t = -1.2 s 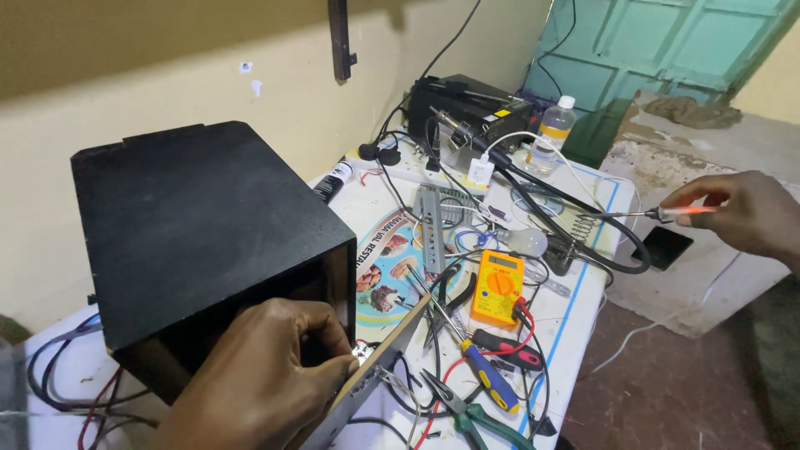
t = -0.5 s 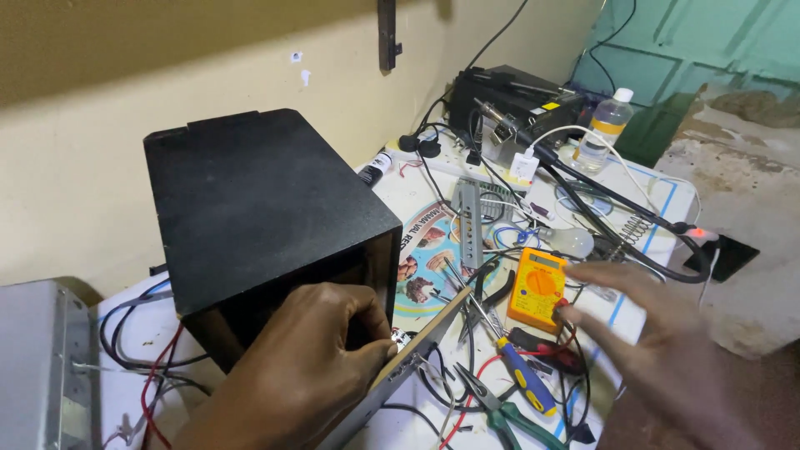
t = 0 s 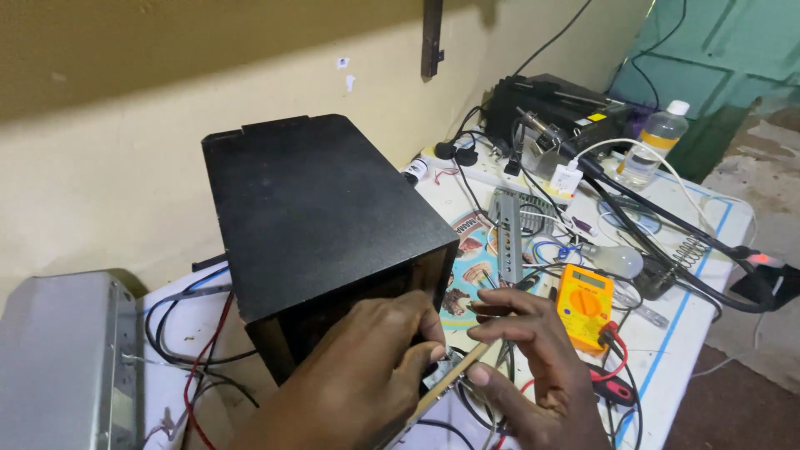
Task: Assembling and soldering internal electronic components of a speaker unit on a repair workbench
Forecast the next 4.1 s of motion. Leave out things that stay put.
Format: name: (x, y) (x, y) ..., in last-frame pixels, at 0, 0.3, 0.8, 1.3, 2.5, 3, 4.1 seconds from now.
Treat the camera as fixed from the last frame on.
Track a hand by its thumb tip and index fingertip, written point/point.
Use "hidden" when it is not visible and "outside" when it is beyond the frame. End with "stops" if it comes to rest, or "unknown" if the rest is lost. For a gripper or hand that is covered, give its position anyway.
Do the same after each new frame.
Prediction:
speaker back panel with wooden edge: (438, 392) (452, 391) (455, 394) (439, 406) (421, 422) (450, 398) (416, 397)
left hand: (437, 347)/(431, 347) (444, 343)/(442, 351) (448, 349)/(449, 353) (389, 347)/(440, 319) (447, 315)/(451, 309) (477, 416)/(442, 379) outside/(437, 390)
right hand: (477, 366)/(475, 336) (478, 370)/(485, 340) (472, 379)/(465, 354) (474, 381)/(469, 356) (476, 387)/(472, 359) (479, 391)/(471, 359) (437, 382)/(446, 333)

